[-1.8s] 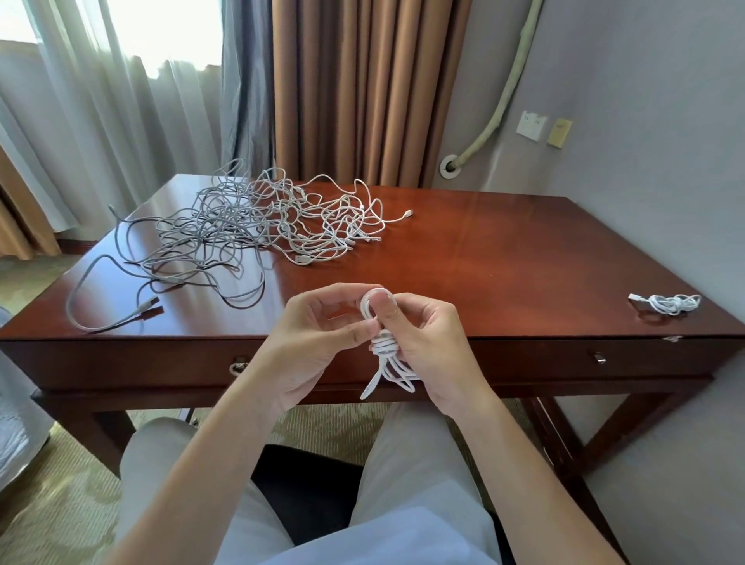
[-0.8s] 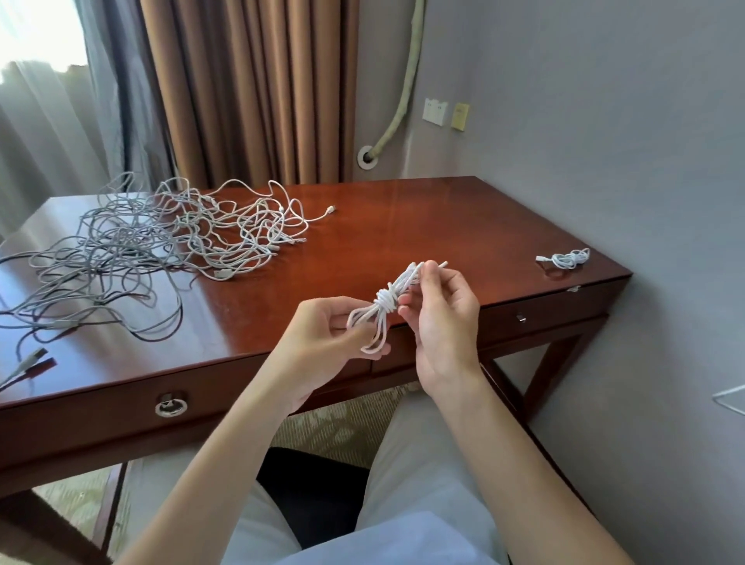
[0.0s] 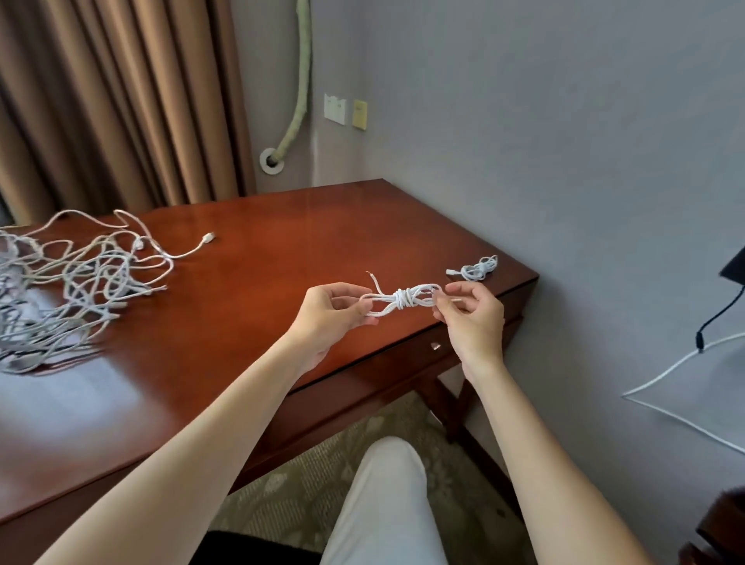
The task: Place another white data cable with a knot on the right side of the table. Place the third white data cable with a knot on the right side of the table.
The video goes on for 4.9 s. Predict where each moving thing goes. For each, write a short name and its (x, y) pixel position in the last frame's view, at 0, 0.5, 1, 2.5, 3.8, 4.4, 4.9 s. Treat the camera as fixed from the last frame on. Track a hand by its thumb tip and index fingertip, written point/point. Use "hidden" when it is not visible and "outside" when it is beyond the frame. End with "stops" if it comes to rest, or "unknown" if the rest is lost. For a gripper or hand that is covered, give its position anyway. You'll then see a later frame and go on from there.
white data cable: (404, 298) (425, 290) (415, 280) (428, 279) stops
white data cable: (163, 253) (163, 253) (163, 253) (207, 238) (157, 88) (141, 39) outside
left hand: (370, 306)/(370, 301) (408, 292)/(406, 287) (342, 284)/(346, 287) (161, 309)/(166, 315) outside unknown
right hand: (434, 294)/(443, 295) (451, 278)/(448, 272) (419, 269)/(414, 269) (282, 254)/(274, 255) (207, 196)/(243, 154) unknown

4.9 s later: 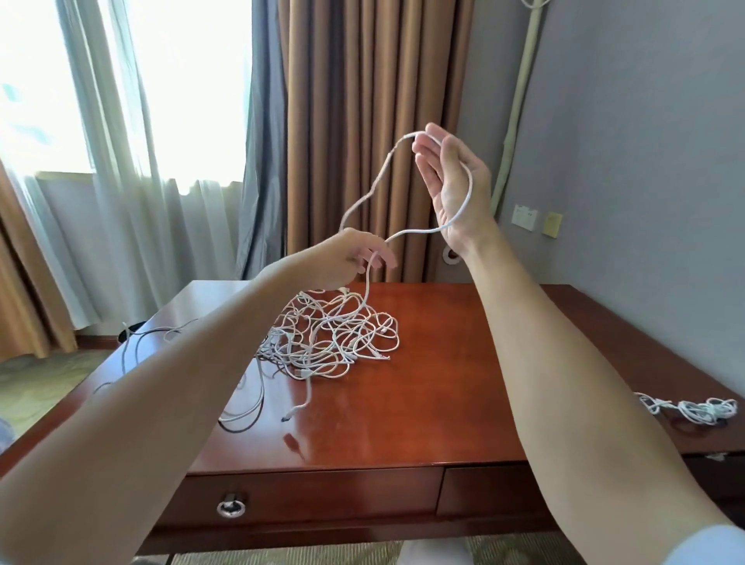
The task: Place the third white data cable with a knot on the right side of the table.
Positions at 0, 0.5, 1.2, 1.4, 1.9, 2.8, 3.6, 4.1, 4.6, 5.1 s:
white data cable: (448, 175) (486, 212) (390, 298) (406, 301) (405, 341) (382, 322) (381, 297) (403, 300) (429, 327) (410, 371)
left hand: (342, 265)/(387, 270) (357, 229)/(362, 237) (396, 272)/(386, 256) (358, 257)/(350, 249) (350, 292)/(352, 307) (298, 268)/(300, 272) (322, 271)/(321, 281) (368, 272)/(369, 263) (383, 268)/(398, 299) (344, 291)/(360, 297)
right hand: (449, 146)/(428, 139) (442, 156)/(419, 152) (374, 239)/(368, 250) (390, 250)/(375, 253) (388, 292)/(377, 302) (389, 261)/(380, 265) (428, 226)/(428, 218) (434, 203)/(438, 196) (475, 224)/(479, 215) (416, 281)/(396, 293)

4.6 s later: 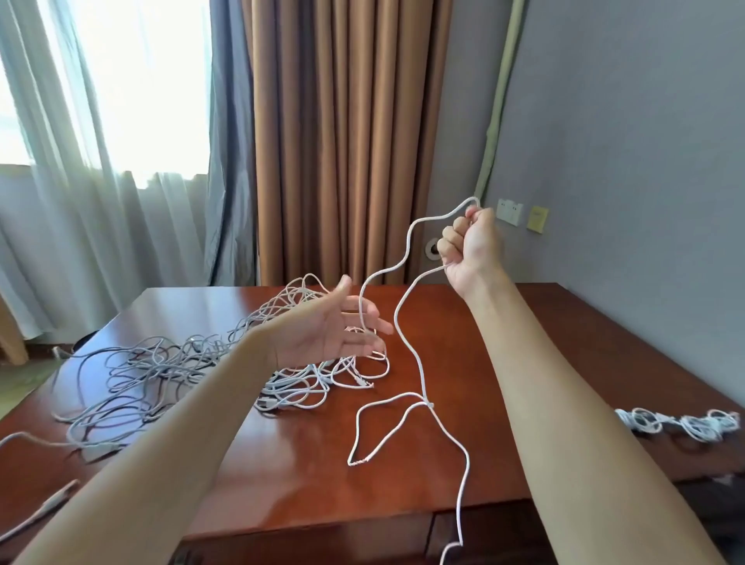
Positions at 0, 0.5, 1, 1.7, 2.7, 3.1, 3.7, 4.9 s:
white data cable: (413, 352) (393, 415) (333, 484) (331, 553) (319, 527) (303, 538) (304, 517) outside
left hand: (358, 284)/(377, 322) (309, 318)/(329, 326) (306, 411)/(321, 422) (285, 471)/(296, 445) (274, 447)/(214, 509) (283, 431)/(216, 530) (203, 423)/(167, 515) (313, 537)/(328, 505)
right hand: (465, 229)/(470, 220) (397, 303)/(373, 319) (292, 416)/(274, 399) (287, 448)/(297, 514) (315, 463)/(348, 530) (300, 456)/(303, 521) (292, 508)/(263, 511) (300, 561)/outside

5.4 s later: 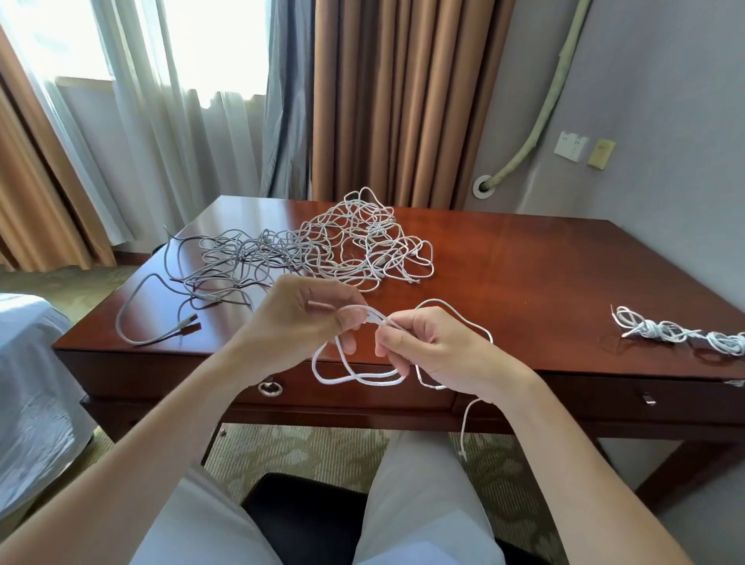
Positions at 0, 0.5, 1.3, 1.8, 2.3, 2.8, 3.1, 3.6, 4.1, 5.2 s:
white data cable: (372, 355) (382, 362) (385, 371) (391, 377) (394, 368) (408, 379) (411, 362) (412, 370) (411, 361) (387, 303)
left hand: (364, 315)/(370, 314) (362, 331)/(365, 343) (366, 340)/(369, 369) (381, 351)/(375, 382) (377, 333)/(377, 357) (399, 335)/(375, 376) (395, 327)/(397, 359) (393, 318)/(397, 353) (401, 321)/(389, 352) (330, 264)/(335, 296)
right hand: (382, 329)/(384, 360) (381, 327)/(409, 366) (404, 329)/(414, 375) (402, 330)/(413, 375) (417, 318)/(404, 360) (414, 330)/(410, 377) (431, 314)/(444, 365) (428, 324)/(442, 373) (426, 314)/(439, 361) (402, 309)/(388, 331)

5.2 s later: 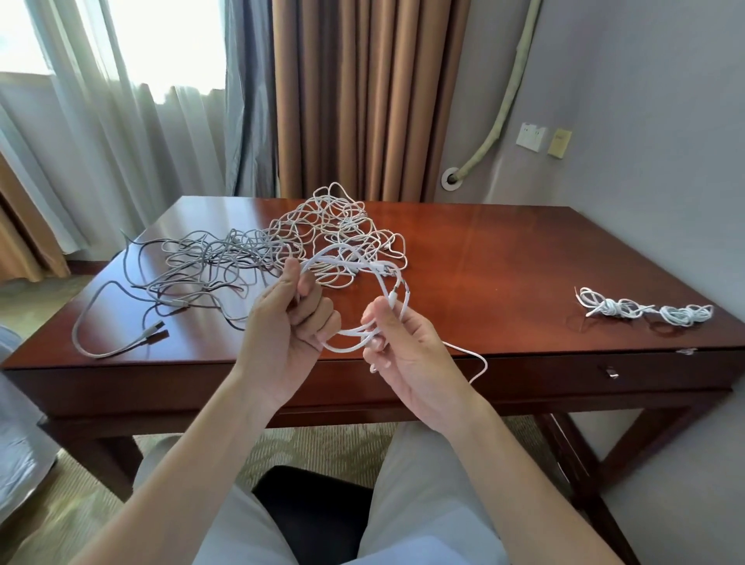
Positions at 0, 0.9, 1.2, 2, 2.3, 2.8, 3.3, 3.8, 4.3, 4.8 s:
white data cable: (361, 297) (349, 390) (351, 365) (376, 351) (370, 337) (366, 362) (372, 349) (382, 334) (380, 337) (373, 334)
left hand: (300, 261)/(308, 293) (382, 324)/(358, 349) (362, 307)/(349, 339) (370, 283)/(332, 320) (347, 278)/(316, 314) (368, 306)/(354, 363) (374, 306)/(323, 341) (352, 271)/(318, 303) (371, 284)/(328, 309) (351, 291)/(304, 315)
right hand: (376, 302)/(364, 324) (347, 352)/(381, 377) (365, 327)/(387, 366) (391, 306)/(401, 352) (397, 331)/(404, 374) (392, 330)/(429, 366) (402, 320)/(422, 369) (428, 286)/(435, 336) (397, 303)/(417, 352) (411, 312)/(392, 352)

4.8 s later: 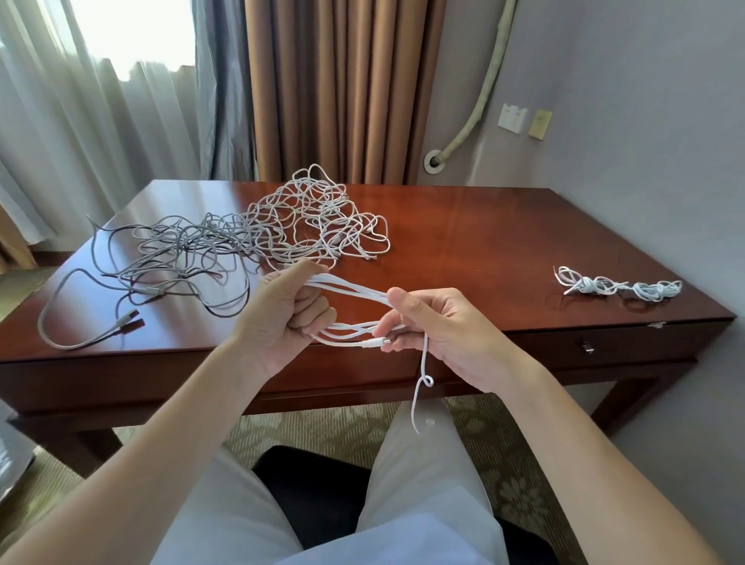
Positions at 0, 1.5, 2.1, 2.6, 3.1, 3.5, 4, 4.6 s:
white data cable: (355, 315) (379, 344) (376, 303) (371, 365) (357, 295) (366, 363) (367, 312) (380, 323)
left hand: (332, 272)/(283, 297) (381, 316)/(347, 374) (352, 253)/(336, 335) (362, 324)/(335, 347) (318, 234)/(313, 307) (348, 285)/(321, 338) (334, 256)/(321, 319) (340, 250)/(323, 321)
right hand: (392, 292)/(375, 332) (350, 347)/(348, 381) (383, 290)/(391, 316) (349, 323)/(360, 330) (349, 337)/(340, 349) (342, 332)/(354, 342) (338, 354)/(341, 372) (364, 338)/(355, 342)

